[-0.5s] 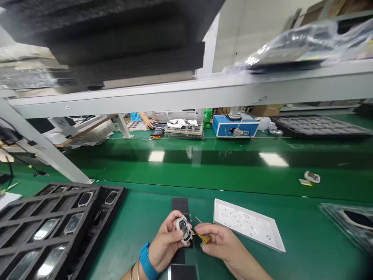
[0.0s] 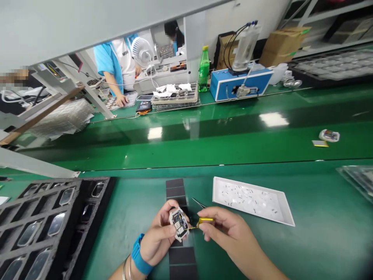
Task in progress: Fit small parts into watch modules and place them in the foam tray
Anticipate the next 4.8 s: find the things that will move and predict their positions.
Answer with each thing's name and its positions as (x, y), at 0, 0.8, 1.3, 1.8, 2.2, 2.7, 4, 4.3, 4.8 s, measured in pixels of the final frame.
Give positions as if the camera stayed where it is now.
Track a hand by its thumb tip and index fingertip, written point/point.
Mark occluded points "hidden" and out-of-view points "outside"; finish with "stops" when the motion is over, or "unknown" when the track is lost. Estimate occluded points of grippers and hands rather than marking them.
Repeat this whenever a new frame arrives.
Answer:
white watch module with yellow battery: (180, 223) (189, 242) (165, 209) (174, 215) (176, 216) (176, 219) (186, 234) (187, 234) (182, 220)
left hand: (177, 228)/(178, 209) (196, 241)/(194, 225) (169, 208)/(170, 203) (177, 212)/(176, 207) (178, 213)/(175, 210) (180, 214)/(178, 212) (192, 237)/(190, 223) (195, 243)/(192, 220) (186, 222)/(189, 210)
right hand: (200, 223)/(196, 219) (195, 229)/(185, 219) (189, 219)/(187, 221) (191, 219)/(188, 220) (190, 216)/(189, 220) (189, 244)/(191, 246) (190, 225)/(191, 215) (192, 224)/(191, 222) (188, 227)/(182, 228)

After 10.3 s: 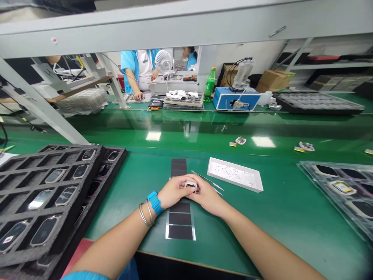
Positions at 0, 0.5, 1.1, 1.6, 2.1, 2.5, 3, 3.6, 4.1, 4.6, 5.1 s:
white watch module with yellow battery: (191, 186) (191, 186) (191, 186) (191, 186) (188, 184) (155, 154) (137, 139) (116, 120) (98, 148) (42, 168) (57, 162)
white watch module with yellow battery: (241, 141) (241, 141) (241, 141) (241, 141) (241, 141) (241, 141) (241, 141) (241, 141) (241, 141) (241, 141) (206, 143)
left hand: (200, 190)/(199, 187) (200, 190)/(199, 188) (200, 189)/(199, 187) (200, 190)/(199, 188) (198, 186)/(197, 181) (158, 154)/(156, 146) (121, 122)/(95, 101) (119, 114)/(115, 109) (109, 153)/(98, 134) (56, 168)/(43, 164) (80, 156)/(69, 154)
right hand: (185, 193)/(181, 180) (185, 193)/(181, 179) (185, 193)/(181, 179) (185, 193)/(181, 179) (184, 193)/(182, 177) (182, 193)/(184, 172) (183, 192)/(183, 173) (183, 191)/(182, 174) (182, 190)/(183, 176) (213, 138)/(221, 135) (213, 141)/(216, 137)

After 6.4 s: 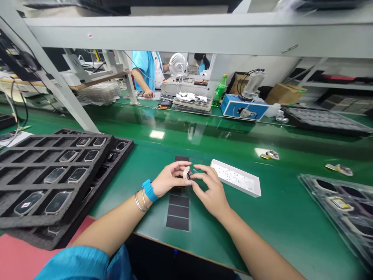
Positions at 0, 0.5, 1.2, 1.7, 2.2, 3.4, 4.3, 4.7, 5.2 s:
white watch module with yellow battery: (187, 173) (187, 174) (187, 173) (187, 173) (188, 174) (180, 164) (184, 170) (188, 175) (188, 173)
left hand: (192, 184)/(191, 166) (195, 185)/(189, 167) (197, 184)/(188, 166) (196, 183)/(188, 166) (196, 184)/(189, 167) (185, 168)/(180, 156) (188, 174)/(186, 160) (195, 184)/(191, 168) (192, 179)/(189, 166)
right hand: (193, 181)/(191, 179) (192, 180)/(189, 179) (192, 179)/(188, 177) (192, 179)/(188, 177) (190, 180)/(189, 181) (197, 177)/(192, 175) (190, 183)/(190, 172) (194, 175)/(196, 174) (194, 177)/(195, 167)

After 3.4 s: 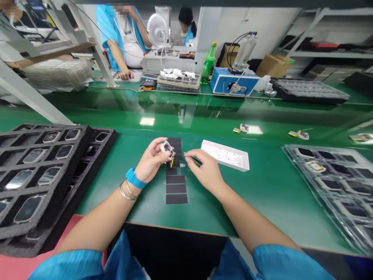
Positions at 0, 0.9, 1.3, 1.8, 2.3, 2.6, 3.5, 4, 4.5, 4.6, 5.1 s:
white watch module with yellow battery: (167, 149) (177, 157) (182, 162) (183, 160) (183, 166) (179, 171) (161, 161) (162, 159) (174, 166) stops
left hand: (172, 153)/(167, 141) (175, 159)/(173, 144) (184, 168)/(180, 152) (180, 164)/(177, 150) (182, 165)/(182, 154) (183, 164)/(182, 159) (172, 153)/(172, 145) (172, 152)/(172, 145) (178, 160)/(178, 154) (178, 160)/(178, 157) (179, 162)/(179, 159)
right hand: (186, 160)/(182, 159) (179, 168)/(178, 156) (183, 159)/(184, 157) (183, 161)/(183, 150) (186, 158)/(183, 153) (181, 156)/(179, 148) (179, 162)/(182, 163) (178, 162)/(178, 165) (179, 163)/(185, 163) (177, 165)/(184, 163) (176, 165)/(182, 162)

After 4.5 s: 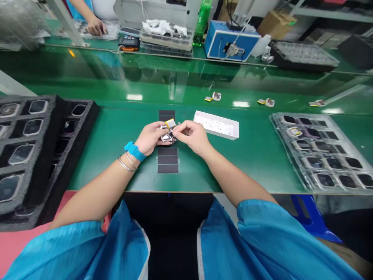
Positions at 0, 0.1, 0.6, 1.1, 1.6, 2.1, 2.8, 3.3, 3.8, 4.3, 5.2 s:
white watch module with yellow battery: (167, 135) (167, 136) (167, 137) (168, 138) (168, 134) (167, 129) (97, 128) outside outside outside outside
white watch module with yellow battery: (217, 96) (217, 96) (217, 96) (217, 96) (217, 96) (217, 96) (201, 95) (195, 82) (192, 103) (181, 118) (168, 121)
left hand: (171, 131)/(170, 125) (171, 132)/(170, 129) (172, 133)/(171, 131) (173, 133)/(171, 130) (168, 133)/(173, 126) (173, 134)/(172, 124) (115, 134)/(112, 113) outside outside (163, 137)/(161, 110) (178, 133)/(170, 119)
right hand: (171, 133)/(178, 134) (170, 135)/(177, 134) (169, 136)/(175, 133) (170, 131)/(173, 127) (172, 131)/(167, 132) (170, 136)/(169, 119) (197, 90)/(206, 91) (192, 88)/(196, 82) (192, 106)/(198, 89) (179, 123)/(182, 110) (175, 131)/(170, 131)

